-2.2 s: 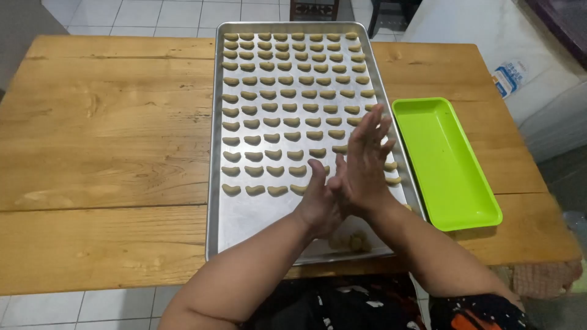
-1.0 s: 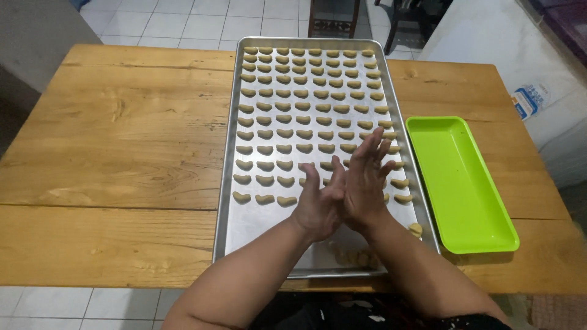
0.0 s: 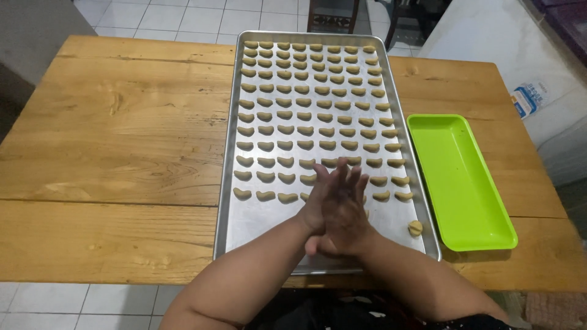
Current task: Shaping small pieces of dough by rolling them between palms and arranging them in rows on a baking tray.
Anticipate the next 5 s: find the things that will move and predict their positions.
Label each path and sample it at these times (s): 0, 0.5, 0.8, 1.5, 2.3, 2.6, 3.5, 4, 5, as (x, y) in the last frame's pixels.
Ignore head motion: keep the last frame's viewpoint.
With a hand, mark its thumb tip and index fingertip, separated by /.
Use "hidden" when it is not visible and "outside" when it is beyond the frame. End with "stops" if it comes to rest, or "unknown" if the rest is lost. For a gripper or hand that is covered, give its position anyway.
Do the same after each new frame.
left hand: (306, 157)/(368, 154) (297, 168)/(363, 153) (308, 181)/(361, 172) (311, 165)/(376, 134) (306, 172)/(363, 150) (302, 172)/(360, 143) (319, 163)/(370, 158) (305, 161)/(365, 139) (303, 178)/(358, 141)
right hand: (297, 258)/(331, 173) (320, 235)/(343, 158) (301, 263)/(327, 173) (330, 175)/(374, 134) (336, 178)/(373, 138) (321, 214)/(351, 150) (329, 192)/(372, 136) (325, 226)/(351, 156) (319, 215)/(351, 151)

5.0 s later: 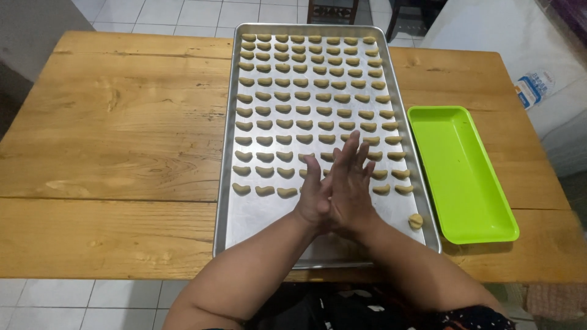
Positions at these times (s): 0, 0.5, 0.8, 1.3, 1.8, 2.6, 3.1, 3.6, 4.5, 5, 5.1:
small dough piece: hidden (335, 195) (336, 197) (322, 202) (311, 205) stops
small dough piece: hidden hidden hidden hidden (373, 254) (373, 254) (378, 253) (364, 232) (339, 195) hidden hidden
left hand: (300, 172)/(357, 134) (292, 155)/(339, 146) (298, 154)/(335, 150) (353, 164)/(349, 162) (260, 131)/(274, 123) (299, 144)/(308, 138) (313, 147)/(316, 142) (359, 153)/(379, 164) (331, 150)/(370, 166) (304, 157)/(356, 162) (314, 157)/(374, 163)
right hand: (317, 208)/(350, 144) (330, 214)/(340, 182) (334, 204)/(334, 190) (335, 207)/(329, 208) (320, 208)/(318, 204) (365, 234)/(362, 225) (377, 246)/(369, 236) (342, 201)/(342, 194) (410, 223)/(410, 215) (315, 269)/(320, 184) (324, 215)/(347, 158)

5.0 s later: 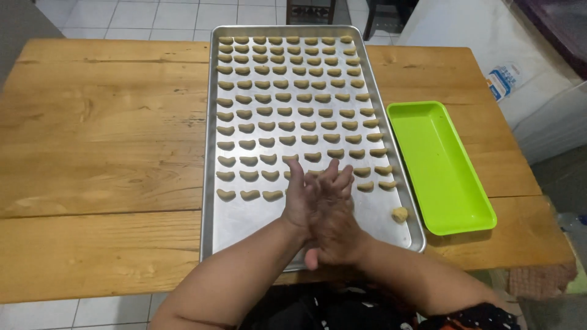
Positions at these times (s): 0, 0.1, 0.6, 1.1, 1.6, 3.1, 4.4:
left hand: (288, 161)/(340, 163) (297, 161)/(357, 163) (296, 166)/(343, 188) (300, 184)/(342, 164) (295, 163)/(338, 155) (315, 214)/(355, 146) (305, 166)/(365, 162)
right hand: (304, 274)/(304, 187) (311, 218)/(331, 160) (311, 210)/(330, 141) (310, 252)/(324, 172) (309, 253)/(326, 176) (312, 228)/(347, 155) (317, 216)/(352, 148)

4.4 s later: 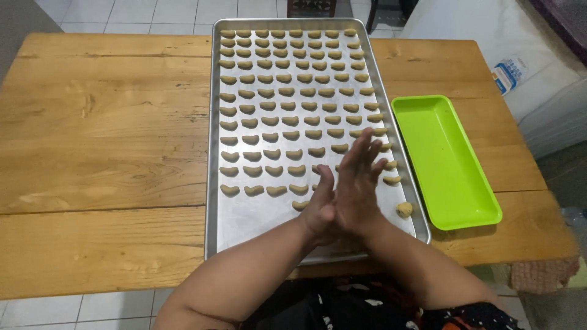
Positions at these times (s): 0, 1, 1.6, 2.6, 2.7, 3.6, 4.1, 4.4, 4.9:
left hand: (310, 161)/(370, 157) (309, 160)/(367, 160) (284, 149)/(354, 150) (295, 137)/(361, 143) (285, 133)/(351, 135) (293, 149)/(328, 146) (276, 138)/(333, 142) (298, 221)/(330, 132) (282, 147)/(340, 126)
right hand: (322, 212)/(357, 143) (308, 254)/(334, 166) (305, 235)/(325, 155) (306, 179)/(338, 121) (292, 243)/(309, 149) (296, 250)/(303, 164) (294, 234)/(310, 152) (303, 192)/(334, 130) (292, 245)/(309, 152)

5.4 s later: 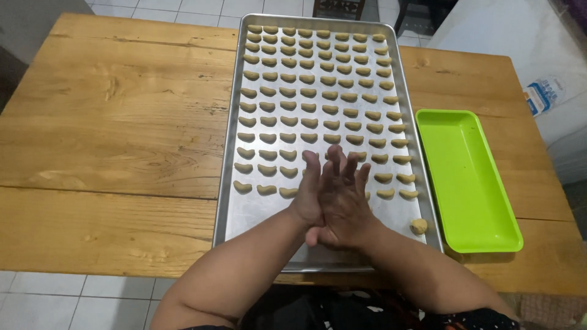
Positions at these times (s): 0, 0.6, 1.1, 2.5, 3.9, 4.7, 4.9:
left hand: (253, 200)/(318, 130) (287, 152)/(349, 137) (301, 155)/(347, 147) (293, 150)/(361, 138) (308, 202)/(348, 128) (311, 226)/(343, 143) (289, 146)/(361, 137)
right hand: (305, 250)/(328, 163) (329, 204)/(358, 130) (336, 171)/(370, 120) (329, 197)/(365, 132) (309, 258)/(329, 167) (332, 186)/(362, 125) (327, 193)/(351, 128)

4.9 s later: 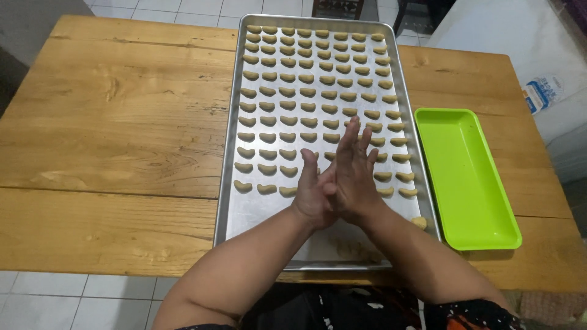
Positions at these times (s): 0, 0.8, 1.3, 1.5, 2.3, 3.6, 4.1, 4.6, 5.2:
small dough piece: hidden (345, 206) (382, 200) (386, 206) stops
left hand: (290, 145)/(361, 135) (328, 157)/(349, 150) (354, 156)/(355, 157) (349, 152)/(351, 155) (351, 159)/(357, 157) (302, 157)/(363, 157) (310, 167)/(358, 160) (295, 154)/(361, 144) (306, 251)/(349, 154)
right hand: (328, 190)/(352, 126) (343, 211)/(339, 205) (381, 205)/(381, 197) (390, 213)/(390, 206) (327, 248)/(333, 241) (322, 204)/(356, 135) (305, 254)/(327, 173) (320, 225)/(347, 151) (320, 220)/(360, 145)

